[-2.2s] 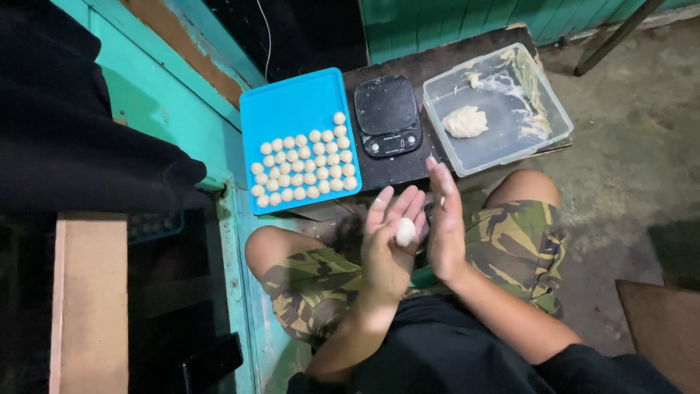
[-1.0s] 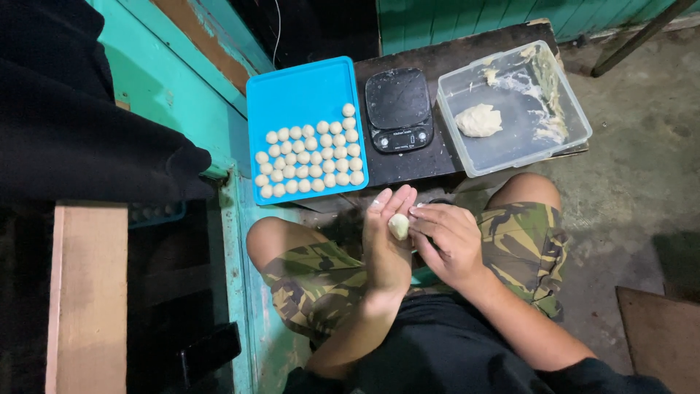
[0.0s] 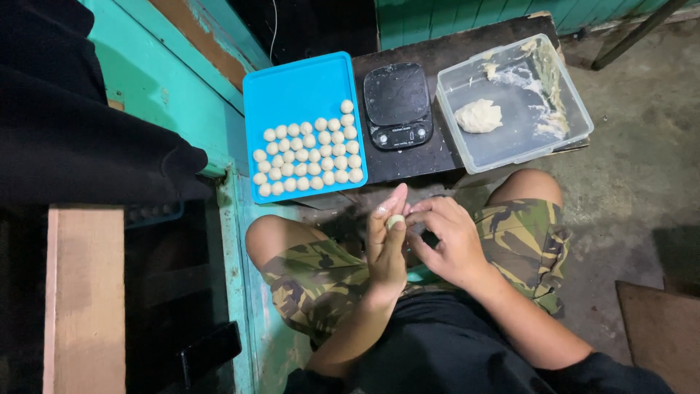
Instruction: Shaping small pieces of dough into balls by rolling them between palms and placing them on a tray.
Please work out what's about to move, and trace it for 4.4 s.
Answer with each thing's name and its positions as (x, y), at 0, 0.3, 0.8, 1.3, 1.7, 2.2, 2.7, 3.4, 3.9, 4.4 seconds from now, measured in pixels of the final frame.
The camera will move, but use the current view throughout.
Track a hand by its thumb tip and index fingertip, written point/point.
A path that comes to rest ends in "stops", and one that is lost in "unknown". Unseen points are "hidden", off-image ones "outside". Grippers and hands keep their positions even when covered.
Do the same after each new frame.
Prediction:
small dough ball: (395, 223) (395, 222) (355, 220) (358, 221) (359, 221) (360, 224) (361, 224) hidden hidden hidden
left hand: (400, 220)/(396, 198) (399, 218)/(396, 197) (356, 213)/(343, 194) (357, 214)/(345, 195) (358, 214)/(346, 196) (359, 217)/(347, 198) (361, 217)/(350, 199) (390, 228)/(397, 193) (378, 209)/(404, 190) (402, 226)/(428, 223)
right hand: (404, 229)/(405, 222) (404, 229)/(410, 229) (431, 216)/(437, 215) (425, 216)/(435, 206) (445, 210)/(446, 217) (419, 218)/(425, 184) (434, 204)/(426, 183) (413, 273)/(400, 208) (409, 310)/(390, 238) (427, 256)/(423, 193)

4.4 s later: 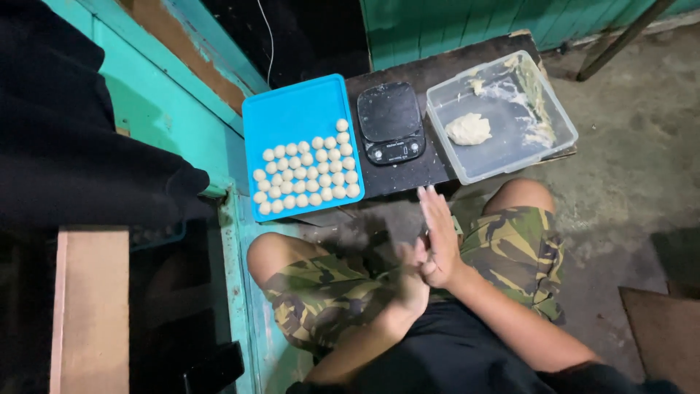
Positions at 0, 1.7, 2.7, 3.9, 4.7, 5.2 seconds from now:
left hand: (398, 239)/(423, 235) (415, 260)/(402, 263) (406, 327)/(398, 236) (376, 240)/(405, 210) (361, 241)/(393, 209) (391, 233)/(410, 223)
right hand: (420, 266)/(413, 205) (413, 266)/(418, 246) (404, 331)/(384, 282) (392, 354)/(365, 294) (421, 318)/(406, 228) (430, 283)/(418, 215)

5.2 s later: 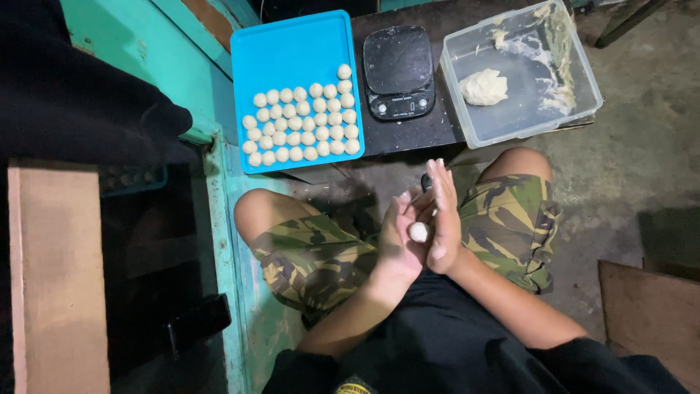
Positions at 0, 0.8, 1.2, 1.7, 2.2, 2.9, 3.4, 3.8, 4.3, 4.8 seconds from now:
small dough ball: (419, 232) (346, 169) (342, 142) (336, 109) (331, 78) stops
large lump of dough: (483, 88) (483, 88) (483, 88) (483, 88) (483, 88) (477, 94) (477, 100) (484, 108) (565, 36) (493, 84)
left hand: (396, 195)/(417, 187) (329, 153)/(341, 149) (307, 43)/(319, 46) (330, 66)/(329, 48) (364, 86)/(367, 80) (494, 144)/(478, 144) (494, 144)/(476, 146) (493, 145)/(475, 146) (487, 150)/(477, 148) (491, 145)/(477, 145)
right hand: (441, 252)/(435, 178) (524, 102)/(518, 119) (498, 107)/(512, 121) (500, 111)/(505, 109) (494, 111)/(504, 83) (474, 115)/(490, 83) (466, 116)/(475, 91) (479, 124)/(483, 97) (545, 51)/(591, 8) (511, 84)/(534, 78)

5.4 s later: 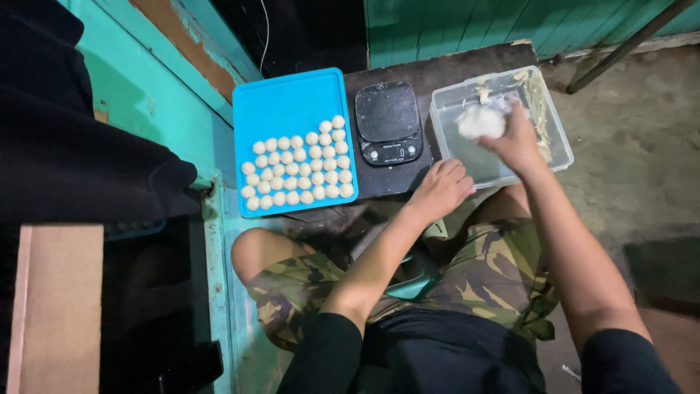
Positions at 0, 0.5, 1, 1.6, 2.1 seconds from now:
large lump of dough: (481, 121) (463, 135) (462, 137) stops
small piece of dough: hidden hidden hidden (508, 124) (476, 146)
left hand: (476, 187)/(463, 186) (476, 185)/(462, 185) (474, 143)/(475, 128) (467, 150)/(473, 130) (459, 151)/(476, 120)
right hand: (477, 141)/(498, 107) (490, 154)/(484, 136) (471, 147)/(475, 141) (502, 137)/(508, 131) (472, 152)/(478, 160)

